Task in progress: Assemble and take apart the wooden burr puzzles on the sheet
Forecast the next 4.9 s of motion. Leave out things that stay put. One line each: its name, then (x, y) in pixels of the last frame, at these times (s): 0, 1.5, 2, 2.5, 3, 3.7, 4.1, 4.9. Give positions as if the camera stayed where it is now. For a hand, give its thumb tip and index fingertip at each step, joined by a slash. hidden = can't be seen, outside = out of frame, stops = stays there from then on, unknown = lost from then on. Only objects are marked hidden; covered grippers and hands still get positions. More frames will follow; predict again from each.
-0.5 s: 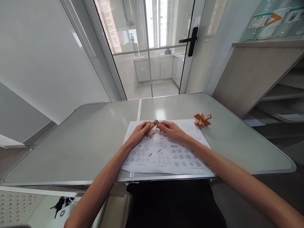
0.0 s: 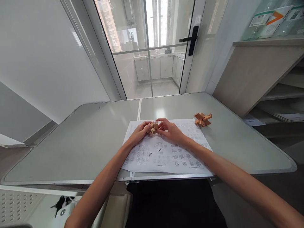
small light wooden burr puzzle: (154, 129) (152, 130) (153, 129) (154, 130) (155, 129) (156, 129) (157, 124) (181, 112)
left hand: (152, 124)/(155, 124) (160, 136)/(155, 118) (159, 135)/(156, 118) (161, 137)/(156, 118) (162, 135)/(155, 119) (158, 134)/(156, 122) (158, 132)/(152, 118) (155, 131)/(155, 124)
right hand: (157, 132)/(155, 123) (156, 124)/(155, 123) (153, 130)/(153, 122) (157, 125)/(154, 126) (158, 123)/(158, 127) (158, 122)/(158, 128) (161, 119)/(161, 125) (180, 111)/(181, 111)

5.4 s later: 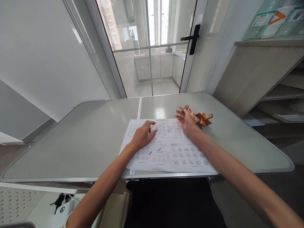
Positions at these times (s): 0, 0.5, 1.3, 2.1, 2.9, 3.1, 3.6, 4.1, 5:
left hand: (156, 131)/(156, 126) (155, 131)/(157, 128) (156, 133)/(158, 130) (156, 134)/(158, 132) (156, 133)/(158, 132) (156, 133)/(158, 132) (156, 133)/(158, 132) (156, 134)/(158, 132) (155, 134)/(158, 135)
right hand: (184, 110)/(187, 108) (181, 111)/(187, 110) (164, 125)/(161, 126) (164, 126)/(161, 127) (164, 126)/(161, 127) (164, 126)/(161, 127) (164, 126)/(161, 127) (165, 123)/(163, 124) (190, 113)/(196, 110)

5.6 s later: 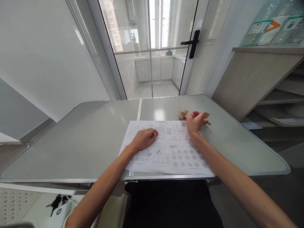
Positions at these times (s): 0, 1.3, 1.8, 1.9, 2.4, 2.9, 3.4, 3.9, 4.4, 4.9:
larger brown wooden burr puzzle: (204, 119) (167, 118) (163, 131) (162, 132) (158, 130) stops
left hand: (155, 136)/(158, 136) (155, 136)/(158, 136) (156, 137)/(155, 137) (156, 137)/(155, 136) (156, 134)/(156, 127) (161, 137)/(155, 118) (161, 138)/(155, 120) (160, 138)/(154, 122) (159, 138)/(154, 121) (159, 137)/(157, 121)
right hand: (190, 114)/(194, 114) (171, 121)/(176, 127) (166, 123)/(171, 129) (164, 125)/(169, 130) (161, 128)/(160, 128) (162, 129)/(158, 125) (162, 129)/(158, 127) (161, 129)/(159, 128) stops

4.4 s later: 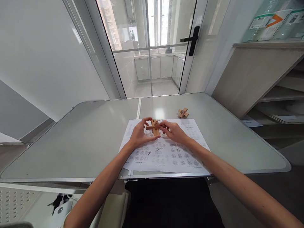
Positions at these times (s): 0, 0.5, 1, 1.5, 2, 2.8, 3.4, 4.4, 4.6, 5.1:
left hand: (159, 137)/(153, 120) (158, 136)/(156, 120) (156, 134)/(155, 119) (156, 136)/(155, 117) (155, 136)/(156, 118) (160, 138)/(153, 114) (156, 129)/(149, 114) (148, 127)/(139, 118) (146, 125)/(140, 118) (153, 125)/(154, 128)
right hand: (160, 128)/(158, 128) (161, 127)/(160, 127) (160, 128)/(159, 126) (161, 124)/(159, 122) (160, 126)/(163, 129) (160, 125)/(160, 128) (159, 127)/(159, 130) (159, 126)/(160, 130) (159, 126)/(160, 129) (162, 121)/(162, 125)

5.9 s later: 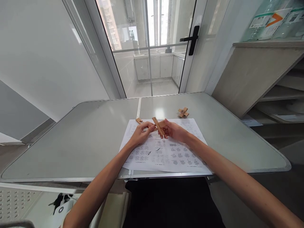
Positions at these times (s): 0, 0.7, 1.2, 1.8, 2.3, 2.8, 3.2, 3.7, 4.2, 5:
right hand: (164, 119)/(156, 129) (165, 121)/(156, 130) (165, 122)/(156, 129) (167, 125)/(155, 131) (166, 127)/(154, 132) (165, 125)/(156, 129) (165, 123)/(159, 126) (164, 122)/(159, 125) (163, 123)/(158, 122) (163, 123)/(158, 122)

